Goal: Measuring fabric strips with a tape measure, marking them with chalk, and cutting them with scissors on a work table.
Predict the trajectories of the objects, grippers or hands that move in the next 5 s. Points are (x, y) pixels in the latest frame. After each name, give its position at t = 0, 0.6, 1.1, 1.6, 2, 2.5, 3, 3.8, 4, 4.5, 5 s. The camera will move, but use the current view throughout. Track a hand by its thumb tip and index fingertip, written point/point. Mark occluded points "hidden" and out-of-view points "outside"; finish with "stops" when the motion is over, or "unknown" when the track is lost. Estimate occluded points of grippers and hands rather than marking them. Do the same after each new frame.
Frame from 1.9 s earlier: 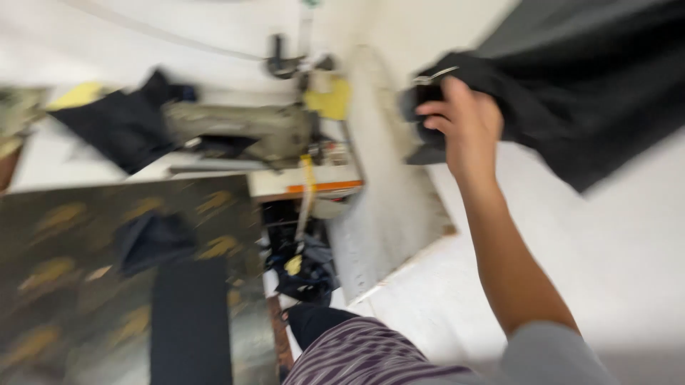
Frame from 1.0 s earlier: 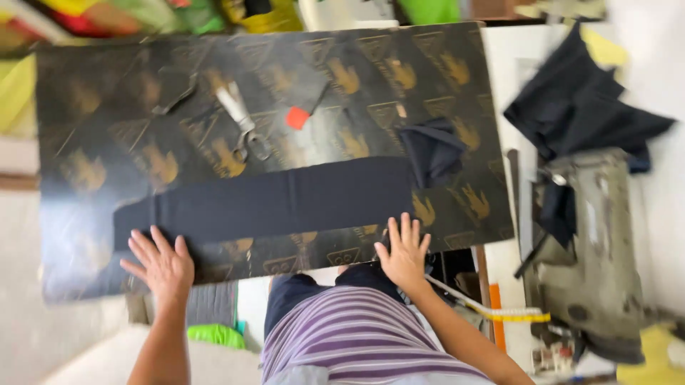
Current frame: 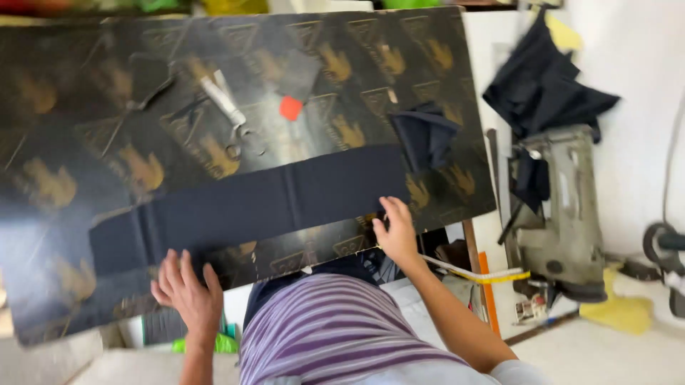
yellow tape measure: (478, 277) (478, 277) (504, 267) (480, 262) (414, 255) (344, 256) (273, 305) (362, 268) (360, 231) (372, 236) (372, 231)
red tailor's chalk: (290, 108) (290, 108) (290, 108) (290, 108) (290, 108) (290, 108) (290, 108) (329, 230) (397, 252) (416, 233) (424, 213)
left hand: (206, 266)/(185, 255) (245, 272)/(236, 262) (280, 268)/(281, 259) (390, 225)/(397, 213) (377, 245)/(375, 249) (249, 230)/(248, 233) (259, 317)/(249, 333) (322, 265)/(322, 270) (350, 210)/(347, 213) (395, 194)/(397, 193) (395, 198)/(394, 210)
right hand: (377, 222)/(381, 202) (364, 179)/(362, 167) (505, 257)/(513, 255) (492, 255)/(493, 256) (480, 278)/(476, 274) (446, 299)/(444, 298) (289, 129)/(312, 129) (328, 235)/(321, 235) (378, 249)/(373, 255) (406, 230)/(402, 225) (423, 212)/(420, 209)

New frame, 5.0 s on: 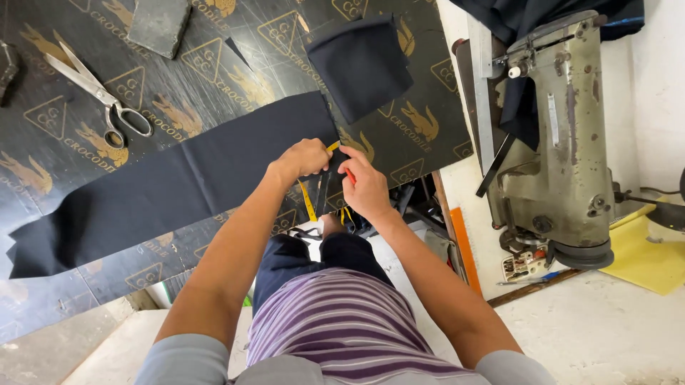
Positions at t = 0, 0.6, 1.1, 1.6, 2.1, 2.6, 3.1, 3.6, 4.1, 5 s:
yellow tape measure: (307, 198) (242, 183) (154, 219) (157, 216) (180, 203) (142, 220) (149, 217) (175, 208) (179, 206) (233, 245)
red tailor's chalk: (350, 175) hidden hidden hidden (259, 169) (125, 226) (135, 221) hidden hidden (273, 237)
left hand: (325, 157)/(327, 171) (203, 200)/(209, 208) (16, 271)/(17, 282) (25, 268)/(28, 269) (35, 263)/(36, 264) (32, 264)/(33, 264) (31, 262)/(33, 265) (19, 263)/(24, 275) (18, 264)/(25, 278) (199, 293)/(201, 290)
right hand: (348, 174)/(343, 172) (336, 182)/(337, 181) (320, 191)/(320, 199) (321, 189)/(323, 193) (241, 176)/(245, 175) (109, 238)/(129, 236) (122, 231)/(136, 231) (147, 229)/(164, 237) (142, 234)/(150, 239) (260, 213)/(252, 215)

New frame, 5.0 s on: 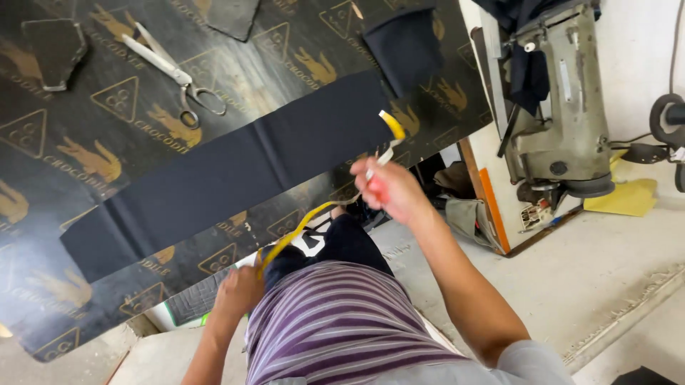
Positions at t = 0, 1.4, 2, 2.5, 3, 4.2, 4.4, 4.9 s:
yellow tape measure: (316, 212) (398, 136) (400, 133) (398, 132) (400, 133) (395, 133) (395, 130) (363, 152)
red tailor's chalk: (376, 187) hidden (417, 172) (432, 171) (445, 171) (380, 94) (392, 85) (405, 110)
left hand: (270, 273)/(268, 272) (383, 116)/(376, 93) (406, 136)/(399, 117) (405, 137)/(396, 115) (403, 136)/(395, 112) (400, 141)/(388, 109) (401, 140)/(390, 109) (368, 154)/(354, 128)
right hand: (367, 164)/(353, 170) (409, 163)/(403, 165) (407, 158)/(400, 162) (407, 156)/(401, 161) (443, 180)/(437, 174) (383, 93)/(382, 93) (398, 92)/(396, 87) (403, 115)/(401, 106)

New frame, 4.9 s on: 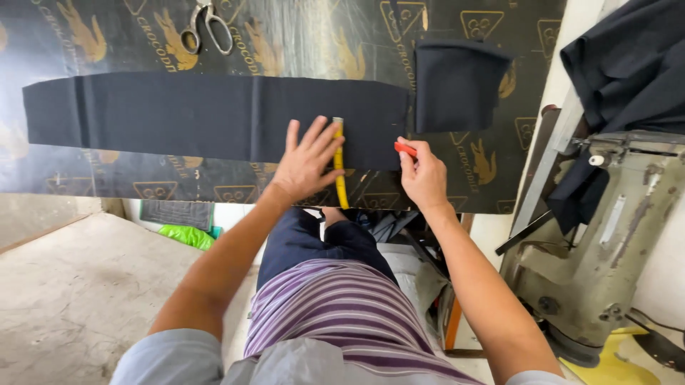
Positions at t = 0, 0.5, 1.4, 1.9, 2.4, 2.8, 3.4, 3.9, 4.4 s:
yellow tape measure: (339, 166) (285, 163) (291, 166) (288, 166) (278, 162) (173, 154) (191, 157) (198, 159) (197, 156)
red tailor's chalk: (406, 149) (397, 148) (308, 102) (262, 105) (291, 134) (287, 133) (182, 118) (113, 87) (139, 98)
left hand: (344, 171)/(343, 136) (273, 169)/(272, 133) (269, 166)/(271, 129) (268, 167)/(270, 129) (248, 165)/(245, 128) (138, 156)/(130, 116) (129, 155)/(123, 116) stops
right hand: (400, 153)/(403, 142) (392, 152)/(396, 145) (305, 108)/(309, 98) (262, 107)/(261, 105) (290, 137)/(293, 125) (287, 138)/(290, 129) (180, 121)/(182, 112) (112, 91)/(110, 84) (148, 108)/(153, 108)

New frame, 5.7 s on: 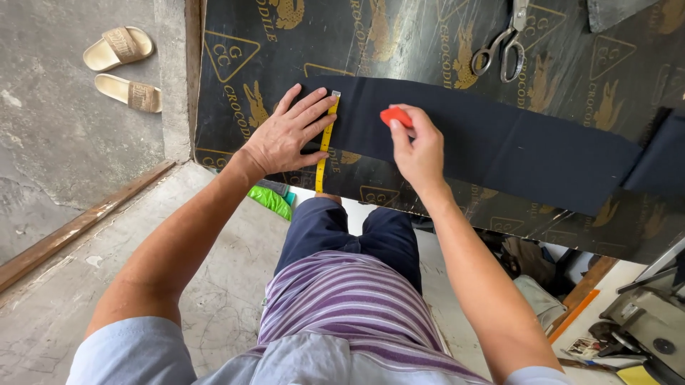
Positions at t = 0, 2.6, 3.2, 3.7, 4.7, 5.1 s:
yellow tape measure: (325, 144) (620, 303) stops
red tailor's chalk: (396, 118) outside (656, 312) (594, 279) (594, 198) (588, 185)
dark metal ruler: (637, 283) (637, 283) (645, 280) (586, 207) (498, 171) (502, 168)
long navy fabric strip: (466, 139) (466, 139) (361, 91) (404, 103) stops
left hand: (332, 154)/(339, 115) (466, 148)/(455, 128) (449, 127)/(416, 94) (487, 186)/(463, 163) (546, 195)/(509, 169) (552, 191)/(510, 168)
right hand: (392, 119)/(394, 109) outside (617, 288)/(624, 306) (570, 273)/(586, 286) (579, 212)/(570, 186) (586, 192)/(575, 178)

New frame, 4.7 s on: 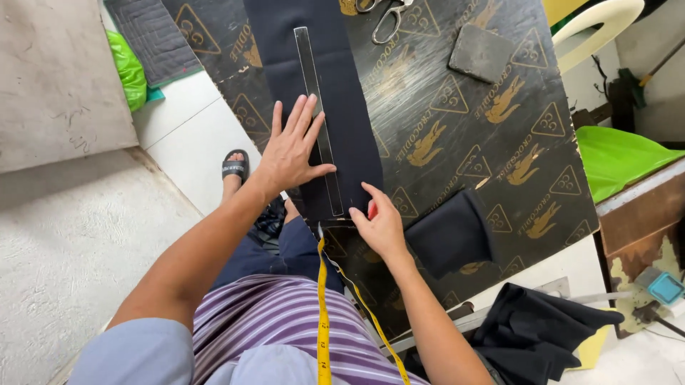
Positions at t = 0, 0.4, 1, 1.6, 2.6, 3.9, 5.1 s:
red tailor's chalk: (371, 207) (374, 190) (359, 197) (323, 54) (365, 190) (319, 60) outside
dark metal ruler: (319, 122) (323, 120) (322, 119) (321, 120) (324, 121) outside outside
left hand: (338, 169)/(324, 113) (343, 167)/(325, 110) (341, 172)/(324, 112) (337, 177)/(320, 110) (339, 176)/(322, 109) (298, 27)/outside outside
right hand: (353, 211)/(363, 185) (368, 193)/(370, 179) (356, 203)/(361, 197) (323, 57)/(328, 60) (363, 192)/(371, 203) (315, 63)/(319, 67) outside

